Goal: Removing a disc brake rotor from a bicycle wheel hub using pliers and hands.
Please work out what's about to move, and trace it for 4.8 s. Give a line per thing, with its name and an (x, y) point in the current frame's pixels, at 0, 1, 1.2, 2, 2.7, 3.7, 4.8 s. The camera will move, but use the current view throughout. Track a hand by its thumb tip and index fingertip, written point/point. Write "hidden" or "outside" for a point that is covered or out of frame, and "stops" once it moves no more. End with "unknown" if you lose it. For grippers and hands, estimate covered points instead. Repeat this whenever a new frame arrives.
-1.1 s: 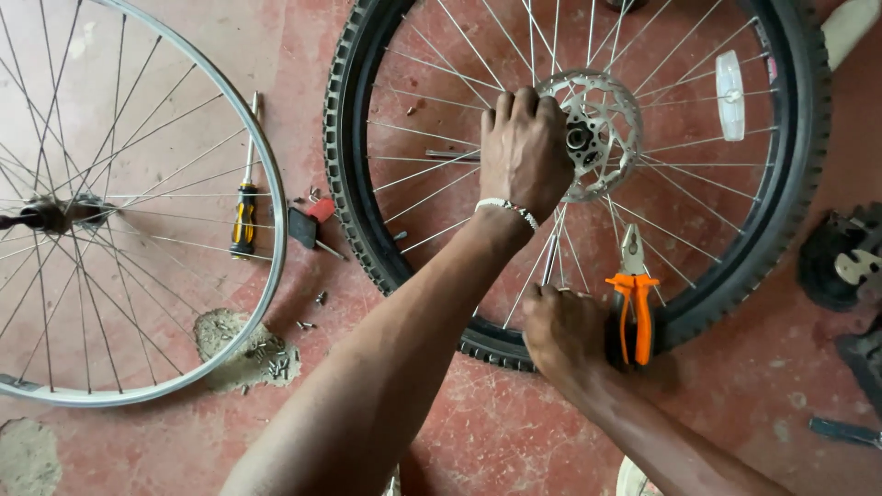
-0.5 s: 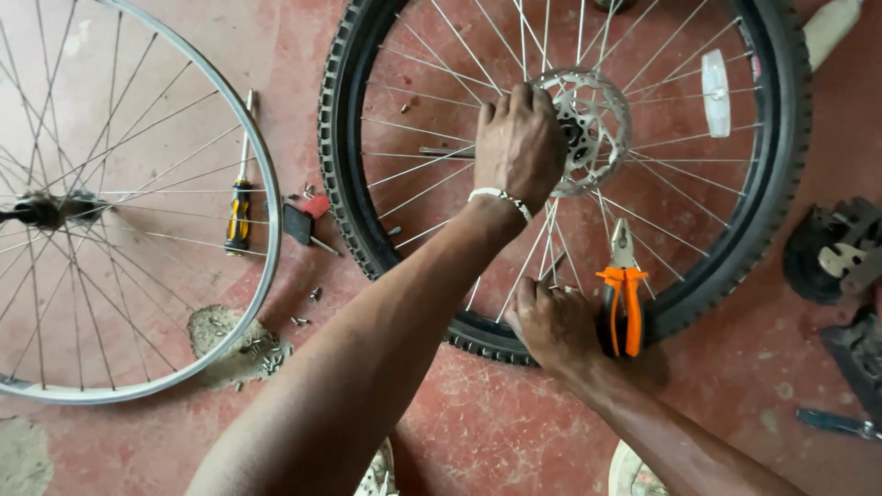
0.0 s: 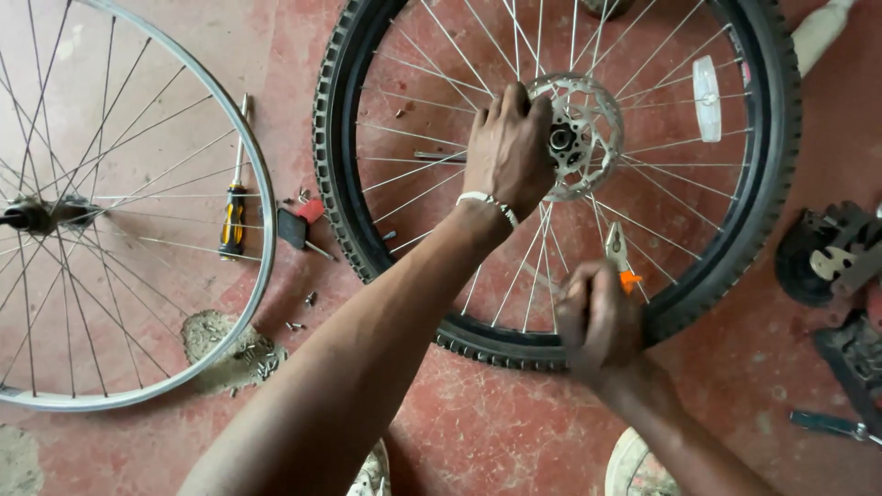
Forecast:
silver disc brake rotor: (561, 136) (562, 138) (559, 137) (587, 134) (330, 356) (291, 343) (291, 343)
orange-handled pliers: (623, 280) (623, 280) (623, 280) (623, 280) (623, 280) (623, 280) (287, 346)
metal hex key: (546, 282) (606, 203) (614, 194) (627, 216) (471, 397) (369, 394) (369, 394)
left hand: (536, 133)/(540, 114) (541, 131)/(534, 119) (538, 126)/(532, 106) (559, 138)/(529, 116) (309, 355)/(295, 339) (344, 271)/(314, 265) (309, 343)/(278, 349)
right hand: (573, 292)/(573, 284) (644, 214)/(627, 204) (654, 202)/(638, 200) (641, 160)/(636, 164) (451, 340)/(447, 358) (506, 297)/(520, 276) (483, 382)/(487, 338)

